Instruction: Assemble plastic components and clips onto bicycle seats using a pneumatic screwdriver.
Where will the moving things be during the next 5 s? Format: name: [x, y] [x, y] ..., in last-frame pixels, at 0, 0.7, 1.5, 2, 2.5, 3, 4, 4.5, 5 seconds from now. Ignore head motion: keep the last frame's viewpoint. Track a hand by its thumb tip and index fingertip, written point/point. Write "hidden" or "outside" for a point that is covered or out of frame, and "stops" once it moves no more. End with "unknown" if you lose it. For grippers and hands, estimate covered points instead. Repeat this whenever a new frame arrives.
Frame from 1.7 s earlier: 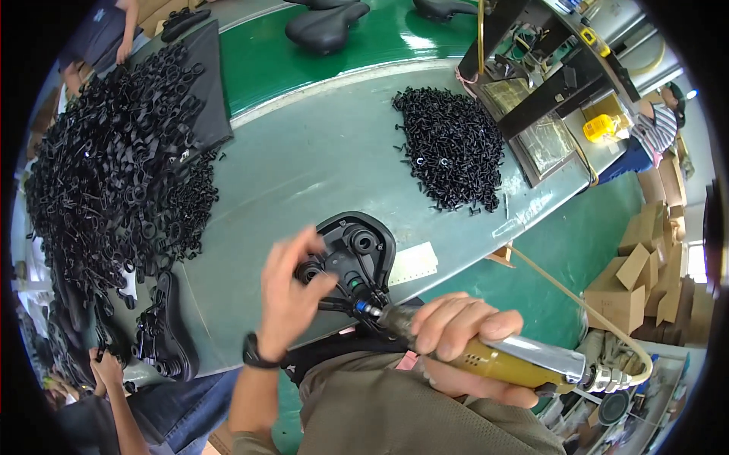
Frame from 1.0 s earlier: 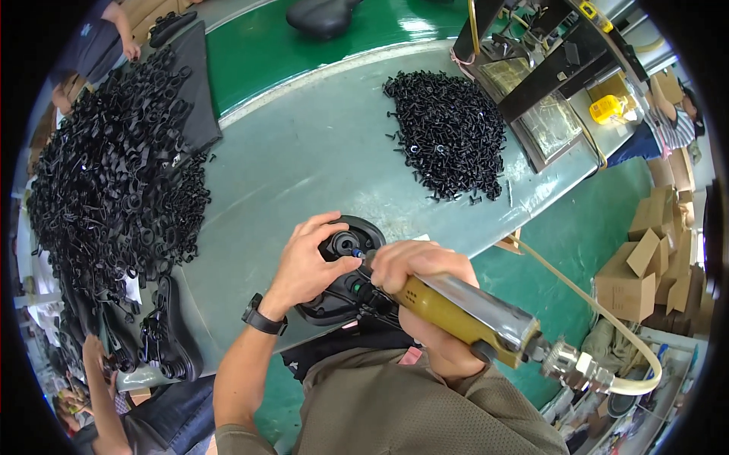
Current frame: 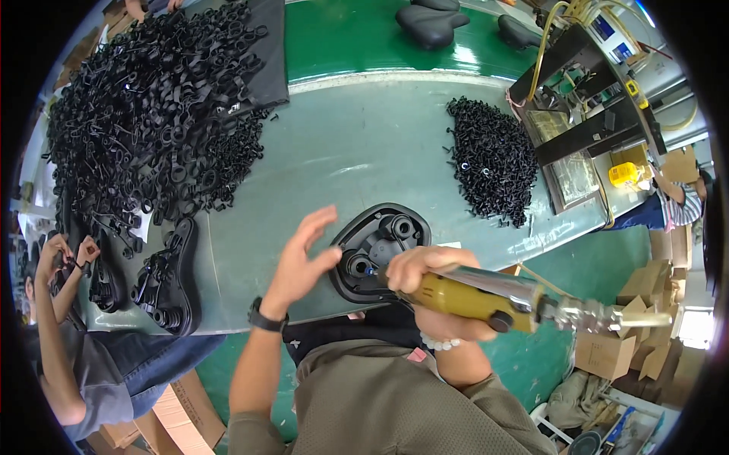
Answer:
yellow pneumatic screwdriver: [467, 296] [421, 246] [466, 281] [509, 347] [467, 332] [430, 293] [543, 272] [476, 262] [469, 272]
black bicycle seat: [379, 253] [379, 253] [379, 253] [379, 253] [383, 252] [372, 248] [337, 202] [377, 111] [388, 27]
left hand: [340, 253]/[336, 216] [363, 298]/[332, 232] [513, 309]/[523, 249] [482, 379]/[476, 341] [372, 278]/[357, 245] [378, 281]/[358, 244] [355, 252]/[326, 232] [369, 171]/[367, 154] [307, 174]/[291, 150]
right hand: [498, 350]/[431, 258] [430, 275]/[380, 220] [439, 298]/[389, 249] [512, 396]/[488, 302] [470, 394]/[435, 286] [450, 340]/[389, 258] [573, 312]/[545, 234] [466, 277]/[458, 237] [449, 276]/[451, 242]

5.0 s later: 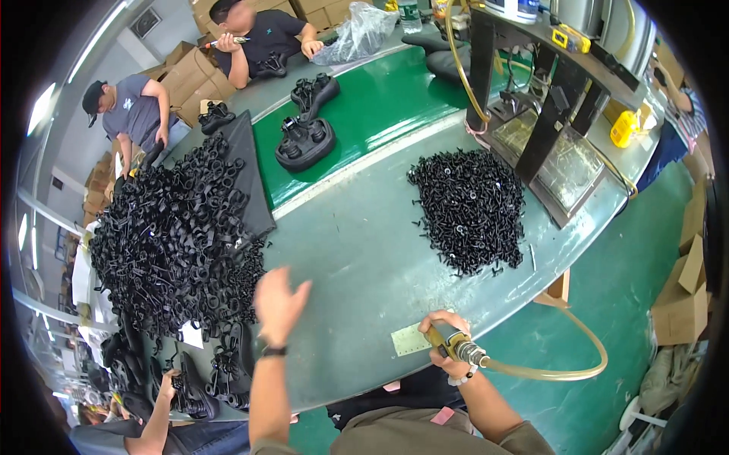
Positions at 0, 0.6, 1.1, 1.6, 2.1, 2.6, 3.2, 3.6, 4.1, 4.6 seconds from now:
yellow pneumatic screwdriver: [451, 341] [462, 311] [494, 361] [396, 419] [385, 424] [438, 404] [380, 392] [336, 366] [337, 381] [376, 406]
black bicycle seat: [233, 366] [274, 369] [347, 351] [347, 351] [347, 351] [337, 345] [315, 348] [309, 351] [299, 351] [276, 369]
left hand: [304, 285]/[285, 269] [321, 365]/[320, 359] [261, 323]/[253, 316] [311, 370]/[307, 364] [342, 413]/[349, 401] [361, 391]/[346, 362] [360, 383]/[345, 354] [367, 389]/[346, 354] [370, 386]/[348, 355] [262, 315]/[253, 310]
right hand: [424, 353]/[430, 317] [455, 326]/[443, 291] [540, 400]/[489, 320] outside/[374, 397] outside/[366, 411] [508, 434]/[423, 381] [433, 432]/[349, 365] [336, 395]/[317, 345] [325, 409]/[327, 368] [449, 451]/[349, 378]

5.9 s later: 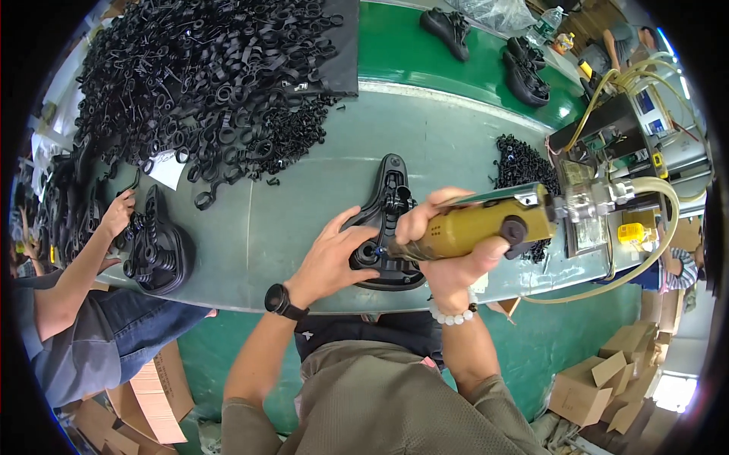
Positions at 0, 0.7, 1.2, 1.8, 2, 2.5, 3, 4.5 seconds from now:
yellow pneumatic screwdriver: [469, 227] [495, 243] [469, 226] [449, 273] [570, 273] [490, 280] [491, 275] [495, 277]
black bicycle seat: [385, 231] [388, 227] [397, 223] [410, 223] [424, 217] [477, 90] [534, 83] [534, 83]
left hand: [373, 276]/[379, 230] [379, 282]/[397, 250] [398, 284]/[406, 250] [392, 293]/[409, 248] [411, 296]/[426, 255] [409, 115]/[418, 100] [288, 167]/[277, 149] [314, 269]/[302, 256]
right hand: [512, 254]/[428, 191] [558, 269]/[465, 212] [492, 248]/[434, 204] [431, 307]/[419, 243] [592, 315]/[560, 234] [472, 276]/[487, 257] [472, 272]/[486, 252] [540, 279]/[502, 252]

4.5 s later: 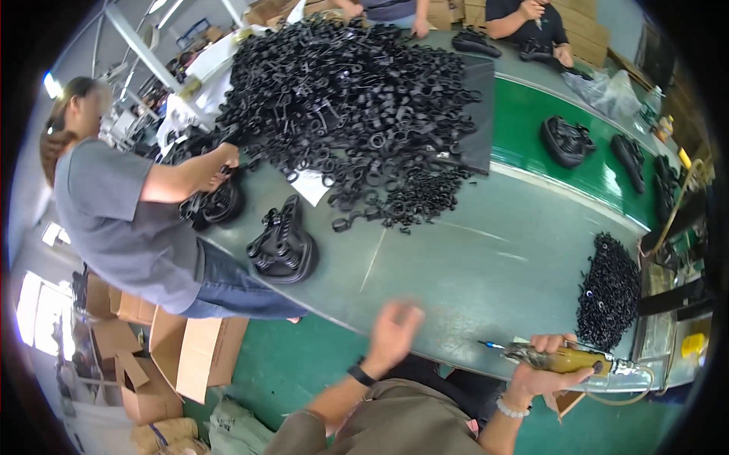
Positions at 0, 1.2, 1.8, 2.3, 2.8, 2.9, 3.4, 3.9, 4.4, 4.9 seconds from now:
yellow pneumatic screwdriver: [558, 359] [607, 405] [604, 396] [607, 386] [614, 391] [613, 389] [599, 395] [584, 398] [530, 350] [500, 336]
black bicycle seat: [280, 245] [508, 307] [505, 305] [502, 308] [499, 315] [492, 310] [465, 308] [492, 316] [495, 309] [493, 307]
left hand: [416, 313]/[409, 300] [502, 355]/[518, 320] [516, 340]/[516, 321] [507, 346]/[519, 300] [517, 315]/[525, 274] [516, 298]/[507, 282] [413, 320]/[418, 283] [458, 326]/[453, 296] [475, 318]/[477, 291] [473, 326]/[474, 297]
right hand: [593, 369]/[570, 339] [620, 437]/[620, 380] [615, 427]/[610, 370] [614, 421]/[602, 357] [626, 421]/[617, 363] [629, 417]/[616, 362] [616, 423]/[601, 370] [593, 445]/[595, 366] [515, 389]/[523, 311] [471, 365]/[488, 304]

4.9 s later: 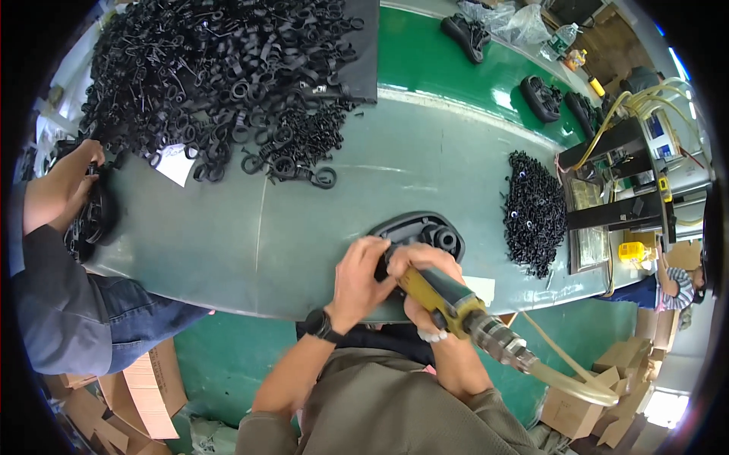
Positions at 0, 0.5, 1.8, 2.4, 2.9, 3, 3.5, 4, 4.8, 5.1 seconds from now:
yellow pneumatic screwdriver: [439, 296] [526, 345] [535, 336] [508, 286] [562, 300] [563, 298] [533, 291] [545, 297] [480, 259] [450, 274]
black bicycle seat: [412, 250] [420, 272] [420, 272] [412, 282] [428, 239] [436, 218] [439, 215] [453, 217] [421, 285] [447, 314]
black double-ring plastic clip: [309, 176] [290, 200] [276, 221] stops
left hand: [395, 275]/[387, 244] [277, 208]/[291, 187] [425, 296]/[428, 293] [428, 267]/[443, 245] [415, 227]/[398, 202] [413, 234]/[392, 200] [413, 227]/[403, 193] [437, 233]/[435, 201] [397, 289]/[412, 251] [397, 293]/[408, 222]
right hand: [415, 340]/[412, 259] [533, 381]/[507, 315] [566, 373]/[544, 307] [505, 322]/[490, 247] [576, 347]/[567, 268] [575, 333]/[561, 265] [546, 307]/[522, 261] [573, 316]/[540, 268] [486, 289]/[448, 230] [430, 316]/[413, 247]

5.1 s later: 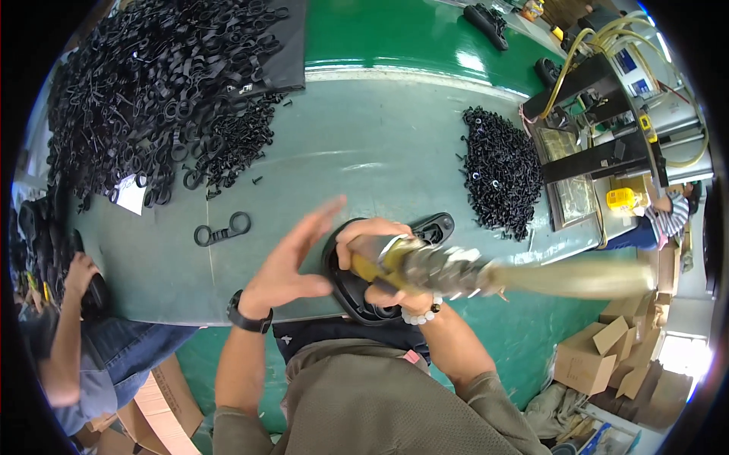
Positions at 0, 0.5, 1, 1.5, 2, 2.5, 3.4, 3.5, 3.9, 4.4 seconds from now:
yellow pneumatic screwdriver: [382, 259] [431, 222] [389, 245] [405, 238] [402, 253] [510, 270] [488, 260] [489, 259] [472, 260] [473, 257]
black bicycle seat: [370, 267] [370, 267] [370, 267] [370, 267] [361, 274] [384, 268] [380, 64] [391, 44] stops
left hand: [333, 286]/[338, 208] [432, 259]/[426, 184] [430, 282]/[397, 225] [363, 290]/[337, 259] [368, 271]/[348, 253] [375, 268]/[366, 237] [382, 124]/[375, 100] [380, 126]/[368, 101] [293, 100]/[282, 93] [337, 179]/[334, 173]
right hand: [360, 309]/[340, 234] [351, 270]/[355, 221] unknown

